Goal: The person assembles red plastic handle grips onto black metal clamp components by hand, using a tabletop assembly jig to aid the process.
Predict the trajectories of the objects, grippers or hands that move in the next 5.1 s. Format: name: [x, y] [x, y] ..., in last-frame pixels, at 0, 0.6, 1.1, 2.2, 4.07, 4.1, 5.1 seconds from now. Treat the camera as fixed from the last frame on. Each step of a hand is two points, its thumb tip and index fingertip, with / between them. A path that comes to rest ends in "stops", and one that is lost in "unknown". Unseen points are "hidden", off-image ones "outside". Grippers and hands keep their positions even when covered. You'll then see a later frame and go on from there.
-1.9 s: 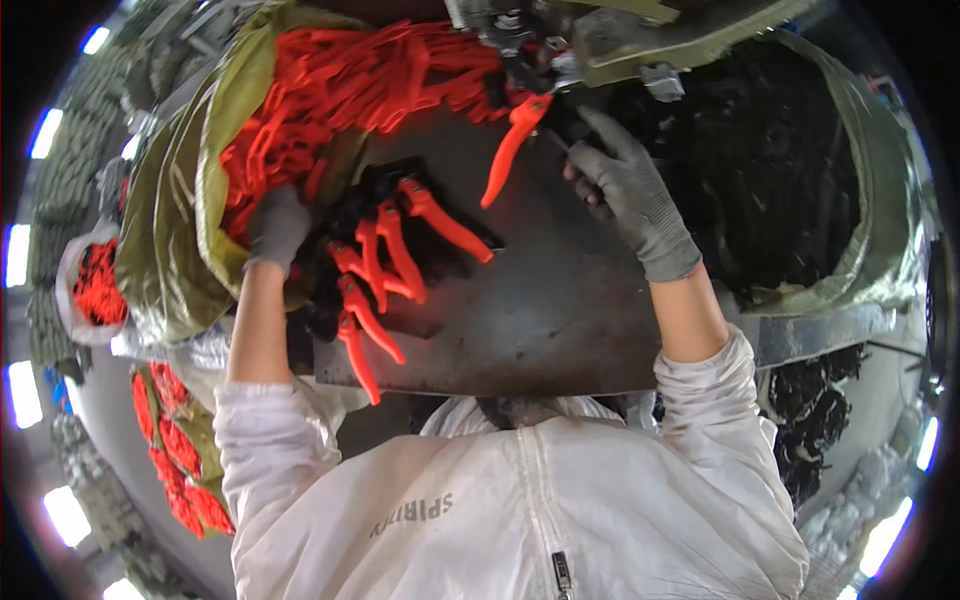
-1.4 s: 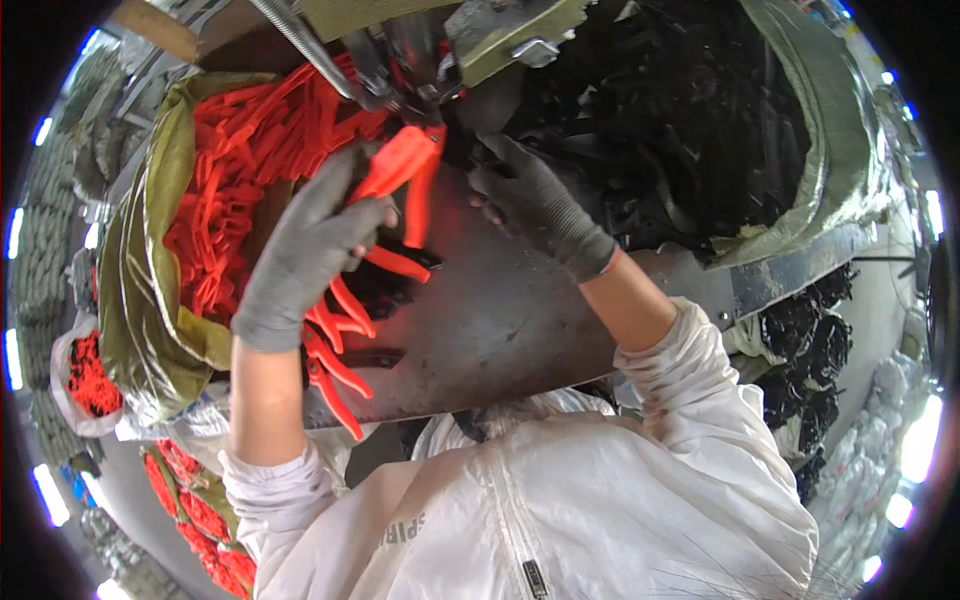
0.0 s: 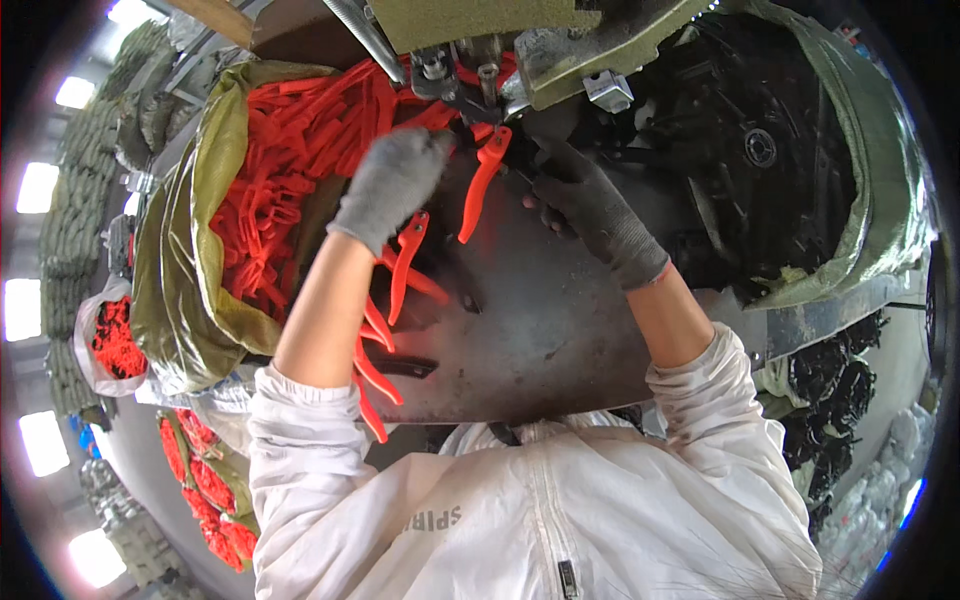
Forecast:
red plastic handle: [480, 183] [470, 196] [482, 155] [431, 289] stops
red plastic handle: hidden [362, 108] [514, 180] [477, 196] [453, 271] stops
red plastic handle: hidden hidden hidden hidden [446, 195] [450, 193] [476, 187]
black clamp component: [522, 150] [514, 153] [515, 189] hidden hidden hidden hidden
black clamp component: hidden hidden hidden [519, 154] [476, 275] stops
black clamp component: hidden hidden hidden hidden [662, 195] [661, 211] [520, 155]
left hand: [436, 159]/[428, 138] [358, 135]/[345, 123] [485, 187]/[492, 203] [489, 168]/[496, 172] [443, 191]/[451, 193] [448, 188]/[457, 191] [414, 144]/[407, 132]
right hand: [533, 178]/[527, 147] [532, 188]/[527, 144] [519, 209]/[514, 170] [537, 174]/[529, 135] [647, 202]/[653, 184] [640, 207]/[645, 185] [529, 179]/[528, 138]

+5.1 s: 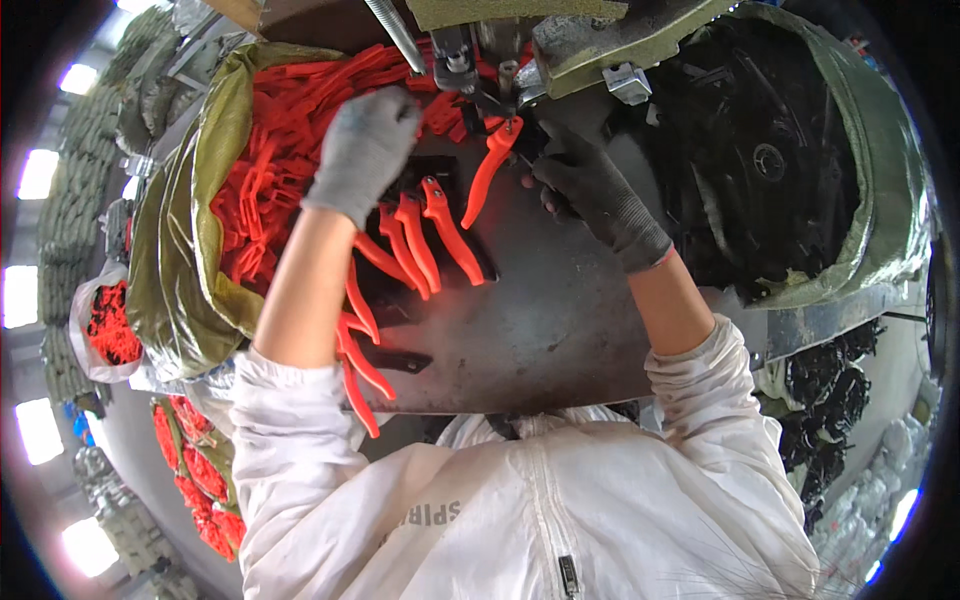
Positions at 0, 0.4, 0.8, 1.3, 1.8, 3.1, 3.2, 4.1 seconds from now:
red plastic handle: [487, 171] [483, 167] [489, 189] hidden hidden [401, 247] stops
red plastic handle: hidden hidden [342, 155] [474, 165] [479, 166] [497, 193] [480, 179] [441, 279]
red plastic handle: hidden hidden hidden hidden hidden [373, 148] [436, 173] [488, 165]
black clamp component: hidden hidden hidden hidden [555, 133] [529, 156] [528, 151] [463, 280]
left hand: [421, 128]/[414, 116] [382, 147]/[374, 124] [348, 132]/[364, 117] [484, 177]/[476, 177] [494, 141]/[502, 155] [375, 169]/[373, 147] [432, 186]/[423, 181] [498, 142]/[507, 153]
right hand: [539, 167]/[538, 126] [536, 167]/[535, 128] [540, 183]/[536, 146] [627, 186]/[638, 150] [576, 162]/[562, 130] [547, 190]/[539, 156] [538, 189]/[528, 159] [579, 147]/[570, 120]

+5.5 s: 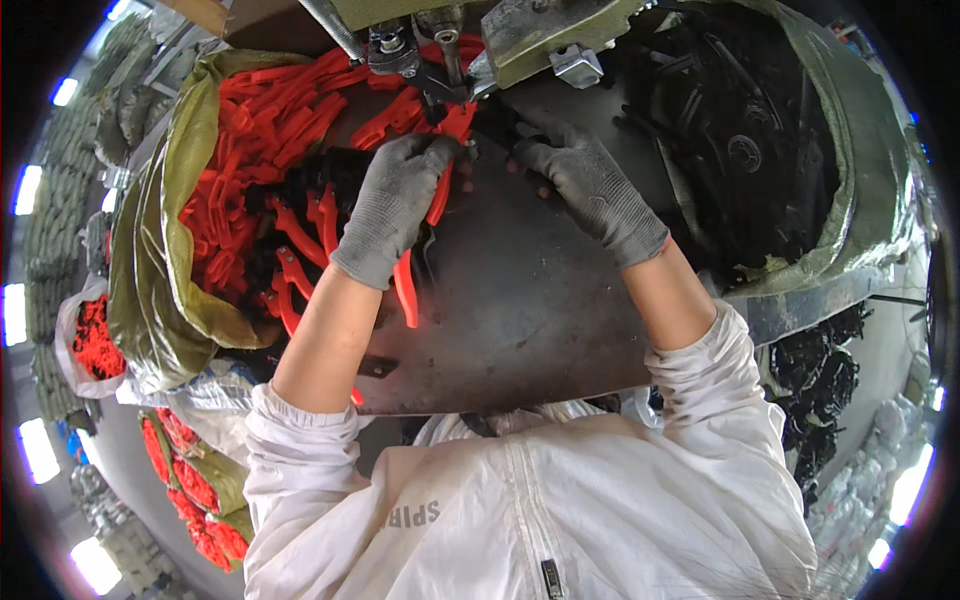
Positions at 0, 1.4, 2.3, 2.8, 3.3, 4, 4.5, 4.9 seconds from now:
red plastic handle: [446, 169] [467, 182] hidden hidden hidden hidden hidden hidden
bunch of red and black clamps: hidden [335, 265] [295, 231] [315, 241] [260, 425] [232, 460] hidden hidden
black clamp component: [498, 126] [489, 149] hidden hidden hidden hidden hidden hidden
white woven sack: hidden [246, 422] [246, 422] [246, 422] [246, 422] [267, 404] [208, 422] hidden
left hand: [455, 144]/[471, 155] [292, 381]/[316, 368] [270, 275]/[265, 260] [317, 296]/[305, 282] [304, 494]/[299, 468] [265, 451]/[267, 444] [275, 302]/[266, 287] [279, 256]/[244, 224]
right hand: [520, 151]/[506, 118] [505, 176]/[496, 144] [318, 175]/[313, 138] [336, 237]/[338, 177] [281, 456]/[219, 382] [293, 459]/[277, 434] [350, 386]/[333, 357] [627, 278]/[629, 245]

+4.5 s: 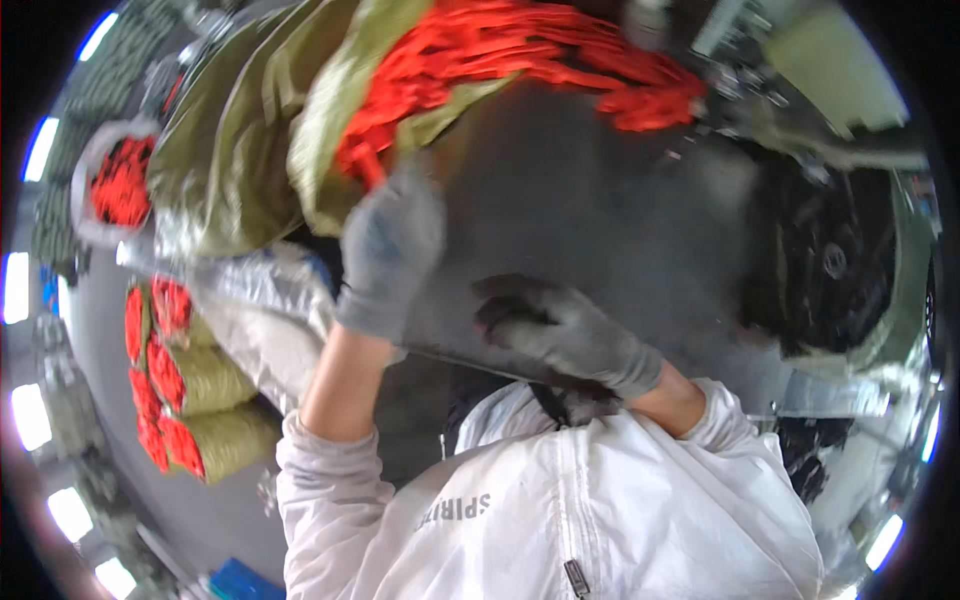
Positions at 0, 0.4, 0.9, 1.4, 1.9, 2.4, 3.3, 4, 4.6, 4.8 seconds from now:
red plastic handle: hidden [369, 138] [586, 115] [652, 153] [654, 159] [640, 163] [656, 175] [586, 267] stops
red plastic handle: hidden hidden hidden hidden hidden hidden [541, 188] [645, 148] [653, 162] [652, 168]
handful of red plastic handles: hidden hidden hidden hidden hidden hidden [564, 175] [643, 123] [626, 130] [473, 149]
black clamp component: hidden hidden hidden [749, 158] [714, 151] [687, 154] [696, 160] [610, 234] stops
black clamp component: hidden hidden hidden hidden hidden hidden hidden [744, 157] [698, 159] [692, 158]
left hand: [410, 209]/[404, 189] [412, 165]/[393, 113] [591, 139]/[577, 125] [677, 138]/[670, 151] [688, 144]/[680, 155] [579, 91]/[570, 88] [552, 201]/[580, 174] [660, 149]/[648, 148] [618, 162]/[601, 156] [471, 169]/[456, 145]
right hand: [510, 329]/[488, 292] [756, 311]/[761, 287] [821, 259]/[842, 241] [755, 198]/[747, 167] [723, 183]/[714, 144] [695, 181]/[683, 166] [699, 198]/[692, 162] [743, 168]/[734, 145] [701, 193]/[696, 156] [703, 189]/[702, 154]

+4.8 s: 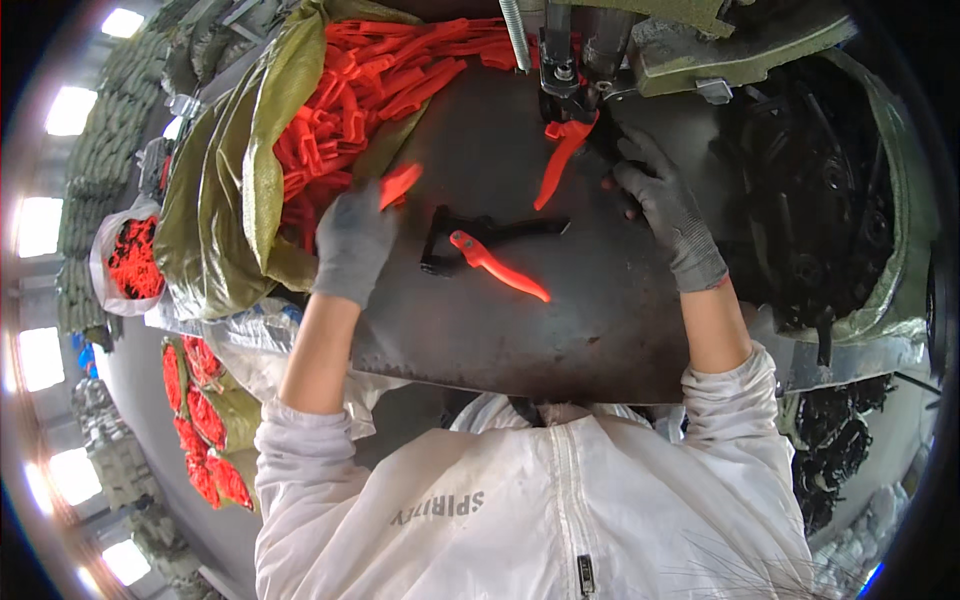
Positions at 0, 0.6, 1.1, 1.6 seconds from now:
red plastic handle: [558, 162] [560, 174] [471, 292] [471, 292]
handful of red plastic handles: [396, 186] [457, 157] [509, 171] [498, 164]
left hand: [397, 205]/[381, 186] [481, 185]/[481, 170] [536, 202]/[526, 181] [515, 170]/[508, 169]
right hand: [621, 168]/[621, 130] [615, 185]/[613, 148] [785, 322]/[812, 289] [796, 338]/[848, 314]

